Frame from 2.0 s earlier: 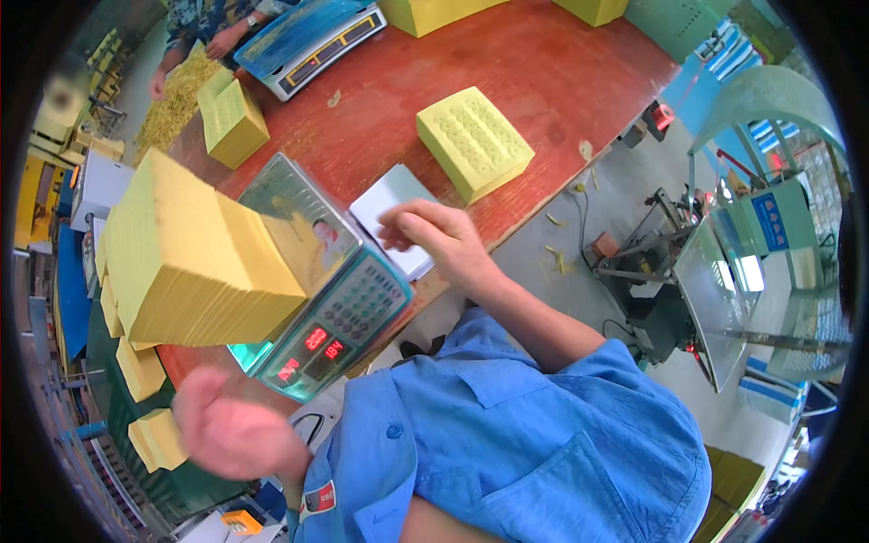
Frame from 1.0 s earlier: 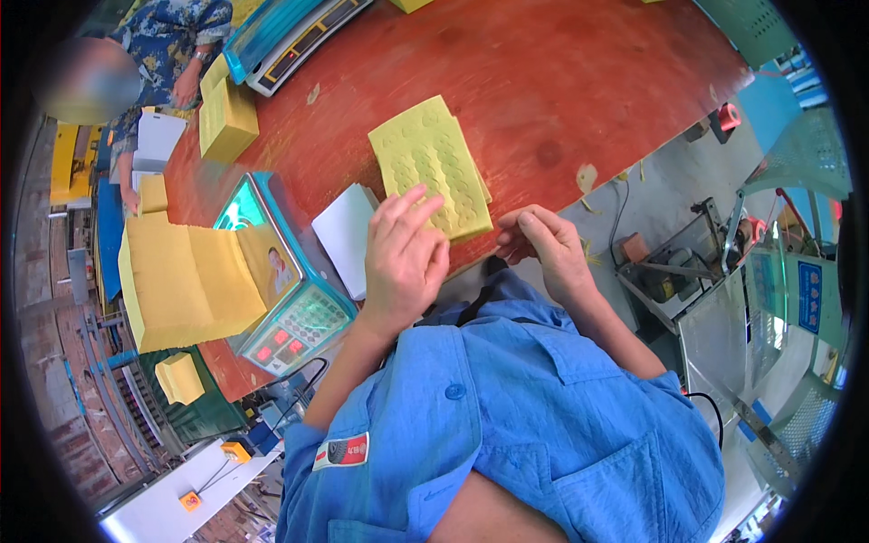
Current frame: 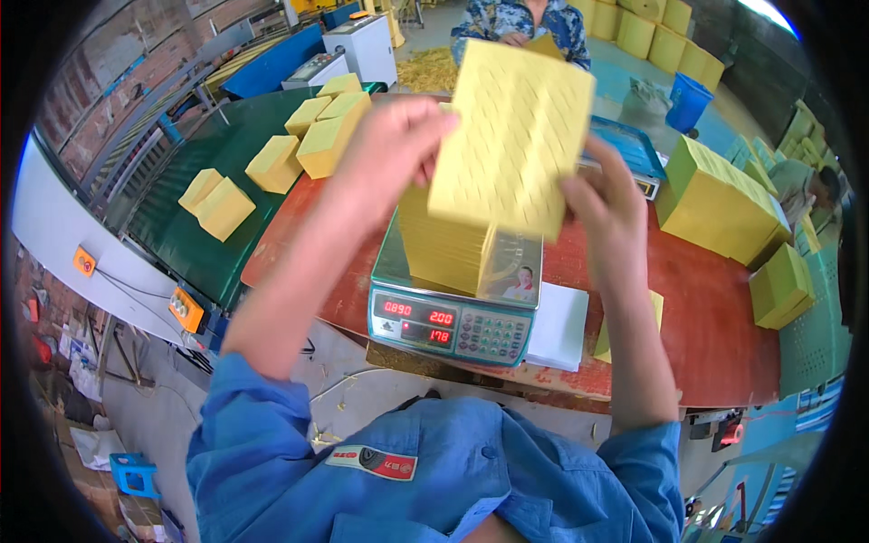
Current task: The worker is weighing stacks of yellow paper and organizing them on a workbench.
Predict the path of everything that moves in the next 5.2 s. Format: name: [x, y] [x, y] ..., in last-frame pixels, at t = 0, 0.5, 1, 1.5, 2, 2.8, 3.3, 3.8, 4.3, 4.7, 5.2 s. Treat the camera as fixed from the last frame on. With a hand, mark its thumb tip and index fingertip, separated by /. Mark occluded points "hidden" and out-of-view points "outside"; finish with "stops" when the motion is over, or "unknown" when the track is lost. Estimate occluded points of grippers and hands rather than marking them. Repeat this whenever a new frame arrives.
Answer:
tall yellow paper stack: [445, 242] [445, 242] [445, 242] [445, 242] [445, 242] [453, 196] [447, 213] [475, 239] [699, 265] [741, 288] [767, 290]
thin sheaf of yellow paper: [511, 138] [470, 133] [474, 141] [470, 137] hidden hidden hidden hidden hidden hidden hidden
left hand: [459, 128]/[449, 154] [440, 117]/[427, 131] [443, 124]/[426, 135] [320, 200]/[323, 210] [326, 230]/[328, 239] [429, 109]/[442, 114] [420, 153]/[441, 174] [409, 176]/[435, 194] [663, 225]/[662, 237] [744, 270]/[731, 278] [776, 280]/[754, 269]
right hand: [567, 191]/[573, 158] [511, 143]/[523, 116] [515, 157]/[522, 136] [544, 263]/[542, 247] [521, 284]/[517, 271] [518, 176]/[503, 175] [514, 261]/[508, 250] [496, 316]/[474, 306] [701, 322]/[682, 311] [740, 322]/[726, 318] [741, 339]/[745, 341]

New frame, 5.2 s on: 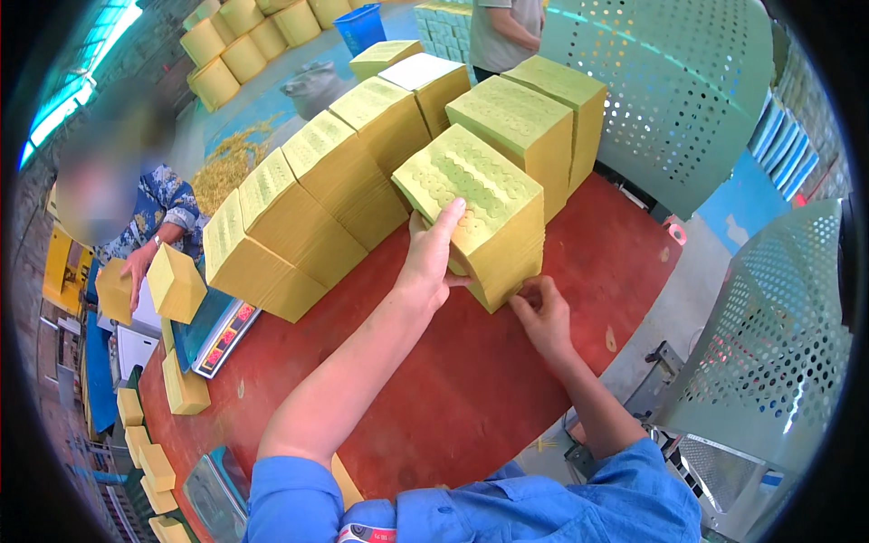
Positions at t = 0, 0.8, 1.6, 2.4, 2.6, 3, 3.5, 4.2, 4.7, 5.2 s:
tall yellow paper stack: [478, 214] [483, 178] [458, 203] stops
medium yellow paper stack: [157, 466] [157, 466] [157, 466] [157, 466] [157, 466] [170, 453] outside outside [200, 495] [197, 518]
left hand: [462, 202]/[435, 206] [484, 281]/[439, 220] outside outside [163, 501]/[157, 492] [151, 443]/[153, 440] [210, 540]/[197, 525] outside [203, 512]/[206, 498] [198, 540]/[203, 533]
right hand: [519, 291]/[532, 281] [520, 254]/[524, 248] [268, 536]/[264, 538] outside outside outside outside outside [190, 522]/[182, 513] [193, 536]/[180, 526]

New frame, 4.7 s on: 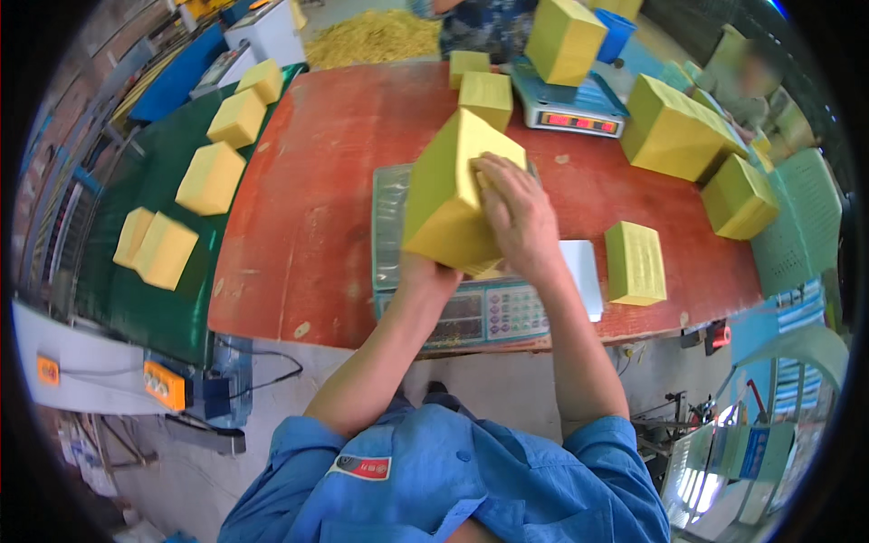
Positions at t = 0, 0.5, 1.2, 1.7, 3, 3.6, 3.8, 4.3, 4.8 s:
medium yellow paper stack: [462, 190] [437, 209] [447, 203] stops
left hand: [430, 213]/[451, 202] [294, 258]/[324, 252] [161, 233]/[170, 231] [147, 273]/[151, 267] [272, 210]/[269, 202] [293, 277]/[282, 254] [294, 274]/[285, 250] [279, 258]/[267, 240] [492, 310]/[501, 283]
right hand: [490, 196]/[484, 176] [457, 219]/[445, 187] [306, 325]/[296, 315] [292, 331]/[288, 321] [559, 353]/[560, 343] [543, 363]/[537, 357] [545, 362]/[540, 357] [538, 356]/[534, 349] [642, 233]/[649, 221]

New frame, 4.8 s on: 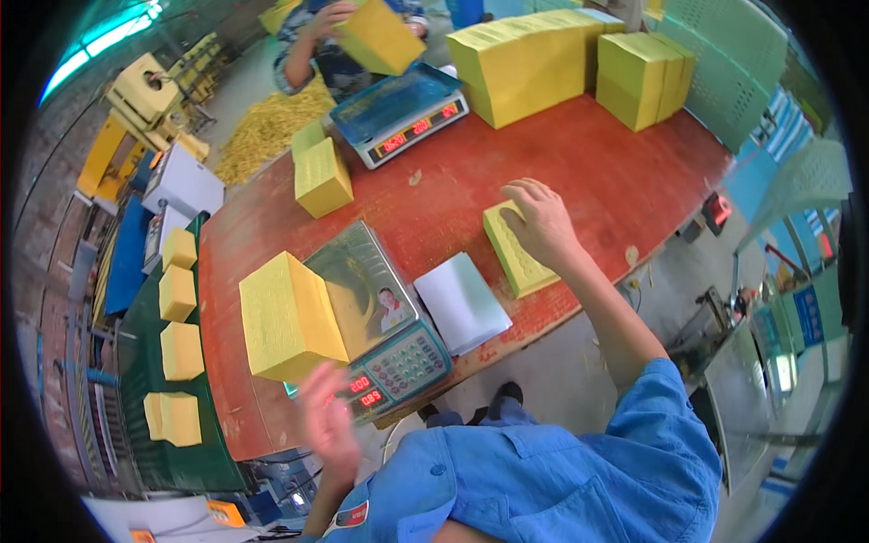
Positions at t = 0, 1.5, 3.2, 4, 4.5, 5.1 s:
short yellow paper stack: [521, 250] [568, 323] [272, 309] stops
small yellow paper stack: [308, 137] [308, 137] [308, 137] [308, 137] [316, 143] [279, 188]
left hand: [335, 400]/[334, 375] [548, 336]/[529, 313] [229, 304]/[264, 282] [258, 228]/[254, 210] [326, 133]/[337, 126] [285, 194]/[292, 188]
right hand: [507, 213]/[509, 195] [597, 342]/[584, 320] [291, 257]/[308, 262] [554, 319]/[563, 303] [574, 344]/[589, 327] [572, 339]/[588, 323]

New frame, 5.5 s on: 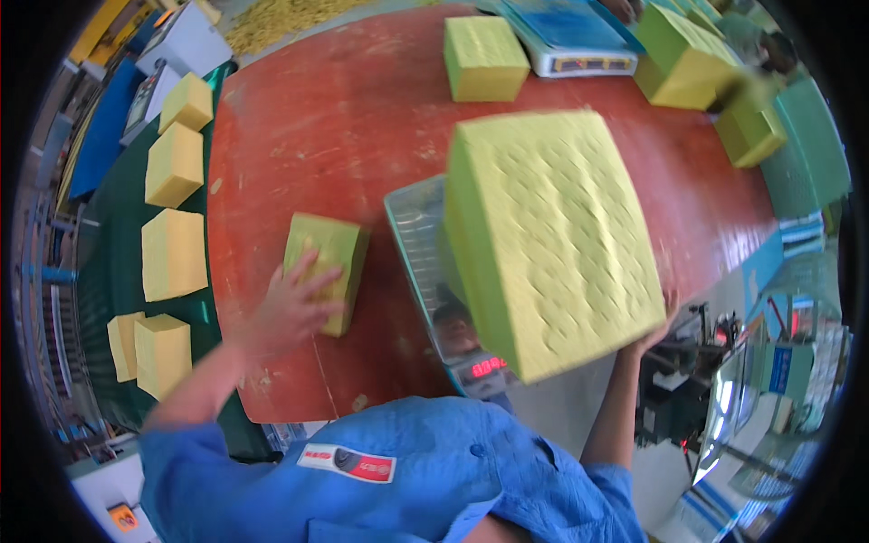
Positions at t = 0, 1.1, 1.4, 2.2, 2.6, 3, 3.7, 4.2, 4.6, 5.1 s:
small yellow paper stack: [326, 269] [393, 377] [398, 377] [417, 406] [570, 159] [560, 178] [531, 145] [533, 153] [541, 234] [541, 234]
left hand: [316, 316]/[340, 306] [384, 407]/[354, 390] [374, 414]/[387, 396] [353, 519]/[321, 422] [556, 202]/[504, 200] [535, 229]/[493, 234] [403, 139]/[454, 117] [386, 144]/[464, 115] [294, 252]/[304, 200] [322, 370]/[291, 357]
right hand: [662, 300]/[674, 289] [481, 397]/[461, 381] [443, 405]/[428, 384] [574, 457]/[519, 347] [670, 146]/[611, 157] [659, 170]/[608, 191] [664, 126]/[586, 90] [629, 101]/[553, 88] [653, 126]/[613, 105] [665, 248]/[671, 229]

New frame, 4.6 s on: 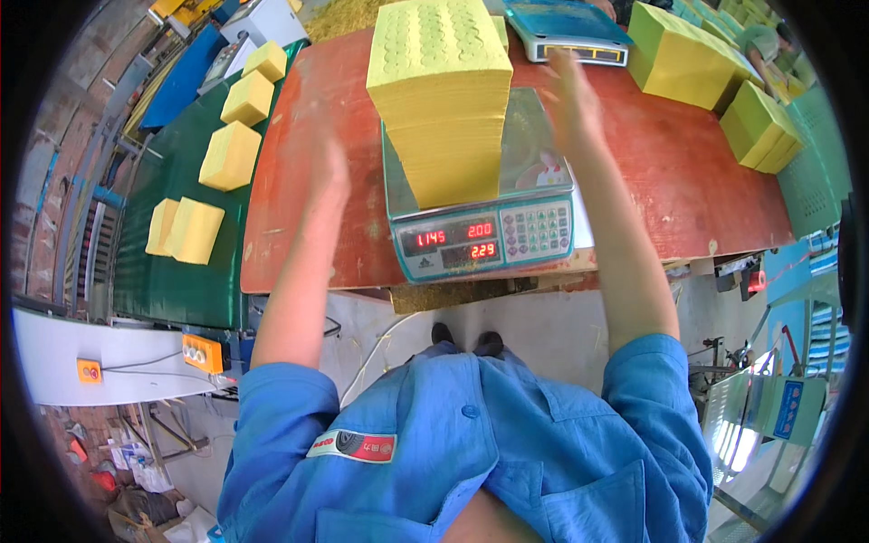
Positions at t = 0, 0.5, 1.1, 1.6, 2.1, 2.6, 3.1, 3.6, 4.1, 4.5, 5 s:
short yellow paper stack: [443, 136] [443, 136] [443, 136] [443, 136] [443, 136] [443, 136] [443, 136] [443, 136] [443, 136] [443, 136] [453, 151]
medium yellow paper stack: [454, 181] [454, 181] [454, 181] [454, 181] [454, 181] [454, 181] [454, 181] [454, 181] [454, 181] [454, 181] [470, 198]
small yellow paper stack: [437, 57] [437, 57] [437, 57] [437, 57] [437, 57] [437, 57] [437, 57] [437, 57] [437, 57] [437, 57] [408, 120]
thin sheaf of yellow paper: hidden hidden hidden [448, 32] [446, 23] [519, 1] [646, 227] [637, 230] [643, 224] stops
left hand: [311, 108]/[329, 100] [314, 265]/[294, 249] [311, 265]/[291, 250] [400, 129]/[402, 81] [431, 76]/[440, 50] [476, 16]/[485, 3] [650, 298]/[664, 266] [523, 318]/[517, 323] [312, 186]/[343, 183] [381, 27]/[411, 51] [379, 58]/[413, 77]
right hand: [567, 55]/[553, 57] [649, 217]/[656, 200] [648, 216]/[655, 201] [647, 218]/[654, 204] [649, 220]/[655, 207] [654, 199]/[648, 193] [661, 226]/[652, 213] [655, 224]/[650, 207] [648, 194]/[651, 174] [510, 78]/[492, 75] [497, 106]/[483, 91]

